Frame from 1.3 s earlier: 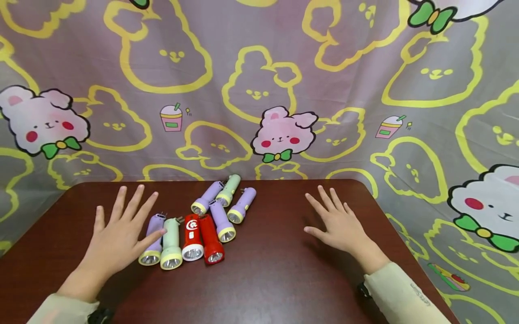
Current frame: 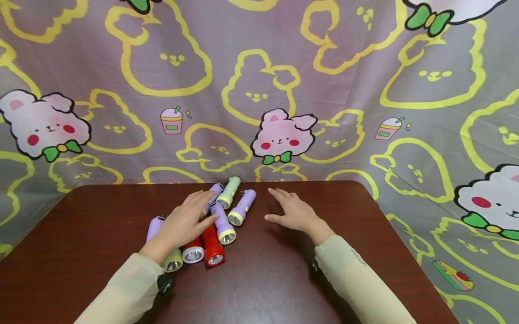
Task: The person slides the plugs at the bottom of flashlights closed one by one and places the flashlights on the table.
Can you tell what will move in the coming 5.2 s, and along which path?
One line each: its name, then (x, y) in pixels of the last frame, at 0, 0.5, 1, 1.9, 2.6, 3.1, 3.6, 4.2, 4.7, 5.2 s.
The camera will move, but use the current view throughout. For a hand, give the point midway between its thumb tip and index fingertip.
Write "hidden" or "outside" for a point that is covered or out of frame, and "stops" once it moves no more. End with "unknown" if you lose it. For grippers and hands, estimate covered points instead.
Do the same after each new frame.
purple flashlight with yellow rim: (242, 207) (242, 207) (242, 207) (243, 207) (244, 199) (247, 200) (251, 203) (256, 219) (260, 230) (260, 242)
left hand: (216, 205) (231, 203) (238, 204) (241, 210) (242, 204) (245, 207) (250, 214) (251, 226) (256, 234) (258, 242)
right hand: (267, 203) (256, 201) (252, 200) (249, 200) (251, 193) (253, 191) (255, 190) (258, 204) (261, 215) (259, 226)

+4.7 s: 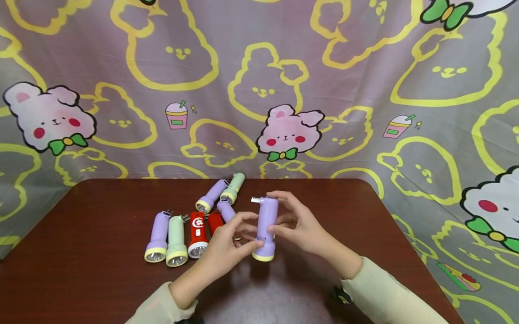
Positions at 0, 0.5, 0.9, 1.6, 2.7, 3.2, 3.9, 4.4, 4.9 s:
purple flashlight with yellow rim: (266, 229) (266, 242) (267, 248) (268, 252) (278, 255) (289, 251) (307, 246) (320, 250) (329, 253)
left hand: (261, 232) (263, 240) (264, 246) (266, 248) (276, 253) (288, 249) (305, 243) (317, 248) (325, 252)
right hand: (267, 213) (264, 224) (264, 230) (267, 234) (281, 238) (293, 236) (309, 231) (322, 234) (330, 237)

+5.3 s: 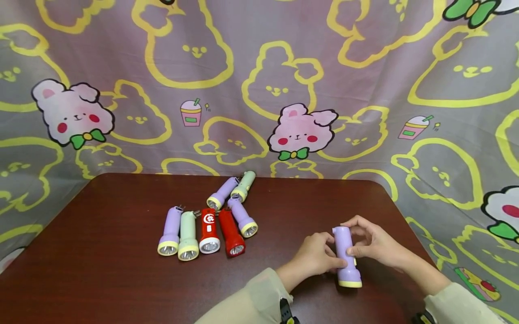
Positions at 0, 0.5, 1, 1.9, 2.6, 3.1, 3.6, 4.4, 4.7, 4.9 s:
left hand: (342, 256) (344, 257) (342, 256) (341, 255) (339, 254) (326, 249) (294, 228) (235, 212) (229, 218) (227, 217)

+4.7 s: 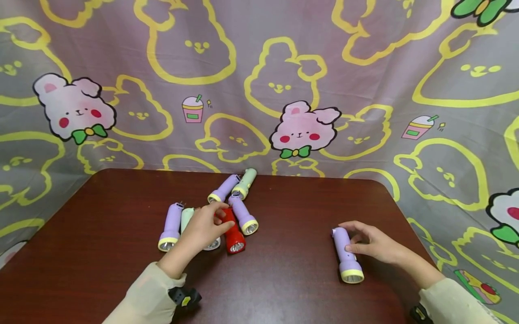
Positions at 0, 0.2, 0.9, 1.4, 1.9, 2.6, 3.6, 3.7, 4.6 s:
all-red flashlight: (233, 230) (233, 230) (233, 230) (229, 232) (230, 231) (230, 227) (230, 226) (232, 227) (250, 239)
left hand: (230, 216) (227, 214) (228, 216) (234, 217) (235, 217) (235, 212) (234, 212) (236, 213) (257, 225)

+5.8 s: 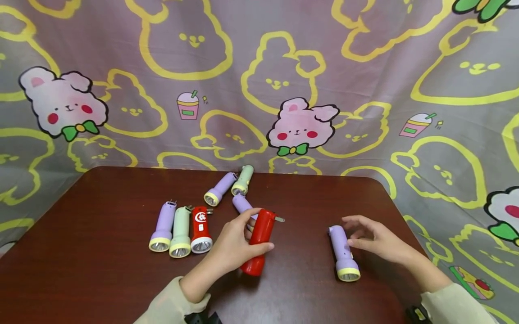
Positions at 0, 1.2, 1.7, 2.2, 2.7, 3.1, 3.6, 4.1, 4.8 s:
all-red flashlight: (259, 242) (270, 236) (273, 237) (275, 238) (277, 237) (279, 236) (280, 241) stops
left hand: (268, 228) (277, 222) (280, 223) stops
right hand: (345, 233) (291, 215) (285, 217) (283, 217) (284, 216) (285, 217) (284, 223) (283, 224) (278, 221)

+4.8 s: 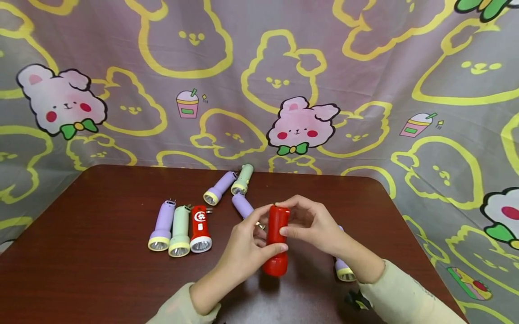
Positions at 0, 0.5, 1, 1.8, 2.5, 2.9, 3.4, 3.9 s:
all-red flashlight: (277, 241) (274, 241) (273, 243) (267, 243) (264, 241) (270, 244) (281, 245) (299, 245)
left hand: (281, 226) (277, 227) (276, 230) (270, 229) (267, 228) (272, 230) (285, 233) (301, 234)
right hand: (278, 221) (273, 220) (277, 222) (321, 224) (341, 239) (341, 247) stops

